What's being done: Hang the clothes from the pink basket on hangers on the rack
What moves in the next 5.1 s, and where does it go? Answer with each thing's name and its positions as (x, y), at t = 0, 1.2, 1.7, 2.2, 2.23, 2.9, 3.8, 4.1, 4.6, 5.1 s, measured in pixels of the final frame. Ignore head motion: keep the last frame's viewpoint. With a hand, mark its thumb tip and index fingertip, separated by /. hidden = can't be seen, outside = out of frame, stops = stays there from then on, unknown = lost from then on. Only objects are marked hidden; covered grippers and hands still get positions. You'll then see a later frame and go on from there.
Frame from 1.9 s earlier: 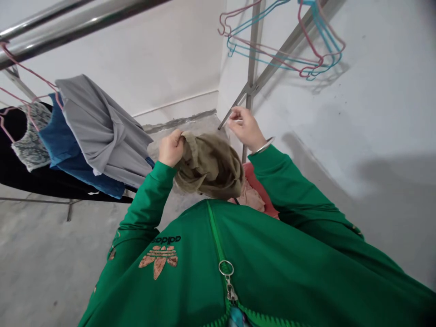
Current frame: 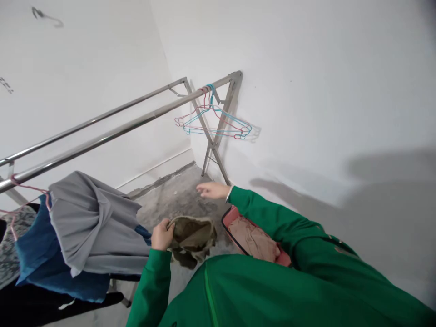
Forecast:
olive collared shirt: (192, 239) (173, 230) (186, 235) (194, 236) (196, 236) (185, 243) (189, 244) (189, 244) (182, 239) (180, 240)
pink wire hanger: (208, 120) (208, 209) (194, 222) (194, 211) (194, 210) (191, 207) (174, 228) (174, 228) (161, 226) (163, 227)
left hand: (173, 224)/(172, 228) (149, 210)/(151, 213) (178, 219)/(180, 219) (178, 223)/(178, 219) (179, 223)/(179, 220) (168, 229)/(171, 228) (161, 240)/(164, 236) (160, 242)/(163, 236) (147, 242)/(151, 229) (154, 242)/(161, 228)
right hand: (204, 191)/(199, 188) (215, 203)/(211, 206) (192, 221)/(191, 226) (188, 213)/(193, 218) (188, 212)/(193, 216) (197, 225)/(197, 221) (216, 214)/(205, 199) (214, 212)/(208, 206) (210, 213)/(203, 209) (201, 216)/(200, 218)

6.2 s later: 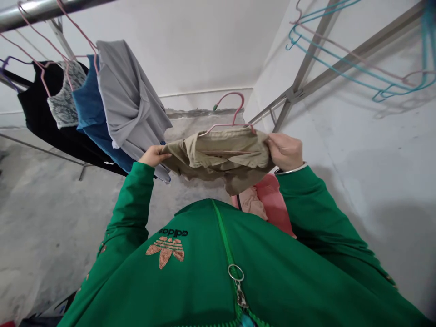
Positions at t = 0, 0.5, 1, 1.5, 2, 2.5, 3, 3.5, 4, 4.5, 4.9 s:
olive collared shirt: (218, 160) (213, 164) (211, 161) (212, 158) (206, 165) (205, 163) (196, 157) (199, 162) (210, 168) (214, 166) (213, 161)
pink wire hanger: (228, 130) (215, 135) (208, 131) (200, 134) (208, 140) (205, 131) (188, 125) (186, 133) (216, 133) (223, 131) (224, 124)
left hand: (174, 156)/(173, 154) (184, 153)/(182, 134) (180, 142)/(181, 143) (176, 144)/(176, 145) (175, 146)/(181, 143) (173, 147)/(179, 139) (163, 138)/(165, 134) (162, 143)/(164, 140) (161, 150)/(162, 145) (158, 146)/(159, 139) (172, 137)/(171, 137)
right hand: (267, 140)/(260, 141) (253, 143)/(247, 144) (260, 144)/(257, 138) (263, 142)/(258, 141) (244, 151)/(247, 146) (248, 148)/(247, 146) (248, 149)/(249, 139) (250, 150)/(245, 142) (261, 150)/(254, 150) (266, 149)/(259, 149) (269, 143)/(261, 142)

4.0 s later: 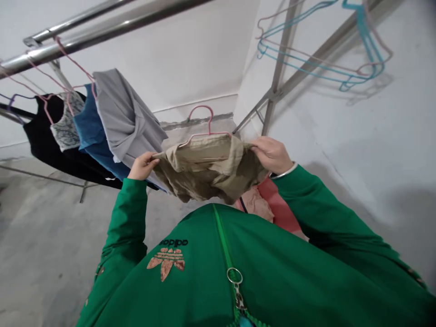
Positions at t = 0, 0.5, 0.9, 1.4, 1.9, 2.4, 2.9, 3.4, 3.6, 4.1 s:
olive collared shirt: (208, 170) (209, 167) (208, 163) (207, 154) (212, 152) (210, 154) (207, 171) (160, 146) (138, 134) (139, 137)
pink wire hanger: (208, 137) (209, 135) (209, 128) (215, 117) (214, 117) (214, 118) (190, 114) (120, 77) (89, 60) (106, 62)
left hand: (160, 159)/(160, 155) (156, 155)/(157, 149) (168, 145)/(168, 146) (159, 142)/(153, 146) (172, 144)/(163, 146) (156, 141)/(160, 142) (153, 156)/(154, 152) (173, 192)/(176, 194) (166, 196)/(169, 198) (169, 198)/(173, 200)
right hand: (251, 147)/(245, 148) (255, 145)/(249, 146) (256, 140)/(249, 140) (259, 132)/(252, 134) (255, 130)/(249, 130) (260, 135)/(255, 137) (244, 145)/(237, 150) unknown

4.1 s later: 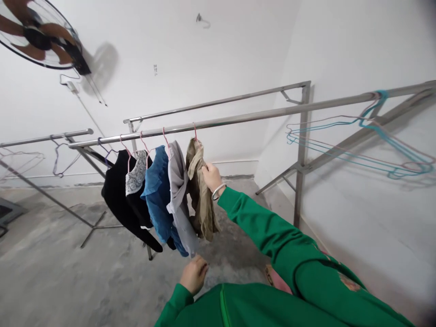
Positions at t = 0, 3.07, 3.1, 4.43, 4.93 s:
olive collared shirt: (200, 191) (228, 177) stops
white lace top: hidden (280, 223) (273, 225) (282, 240) (256, 235)
right hand: (202, 167)/(204, 171) (307, 227)/(297, 220) (305, 224)/(295, 218) (308, 228)/(278, 221) unknown

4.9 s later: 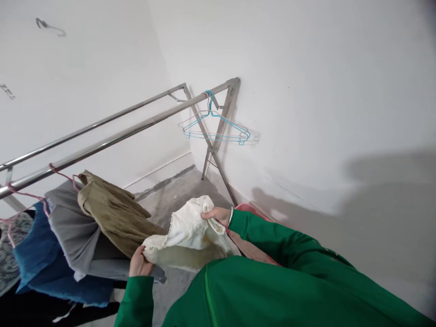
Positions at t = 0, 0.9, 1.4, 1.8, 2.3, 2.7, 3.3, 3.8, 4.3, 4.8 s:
white lace top: (191, 236) (187, 264) (185, 244) (193, 242) (191, 252) (181, 249) (187, 237) (198, 244) (188, 251) (195, 251)
pale pinkish-white wire hanger: (208, 124) (207, 123) (208, 179) (187, 214) (184, 225) (213, 227) (205, 232) (209, 214) (188, 221) (183, 228)
left hand: (149, 246)/(153, 235) (174, 255)/(176, 251) (171, 234)/(169, 233) (183, 237)/(187, 235) (173, 233)/(172, 238) (169, 234)/(167, 227) (179, 236)/(181, 233) (177, 228)/(177, 228) (158, 236)/(155, 236) (149, 246)/(148, 244)

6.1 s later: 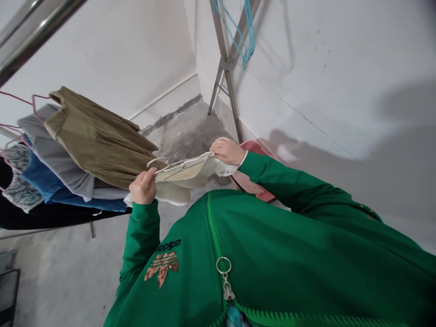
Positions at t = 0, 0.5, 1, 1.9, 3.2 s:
white lace top: (185, 177) (187, 175) (191, 174) (189, 173) (200, 178)
pale pinkish-white wire hanger: (174, 165) (187, 151) (190, 147) (174, 151) (170, 135)
left hand: (153, 173)/(155, 169) (158, 175)/(154, 168) (162, 171)/(158, 171) (144, 172)/(145, 173) (159, 187)/(154, 178)
right hand: (210, 155)/(208, 155) (208, 149)/(208, 150) (212, 144)/(214, 146) (222, 144)/(220, 142) (203, 139)/(210, 139)

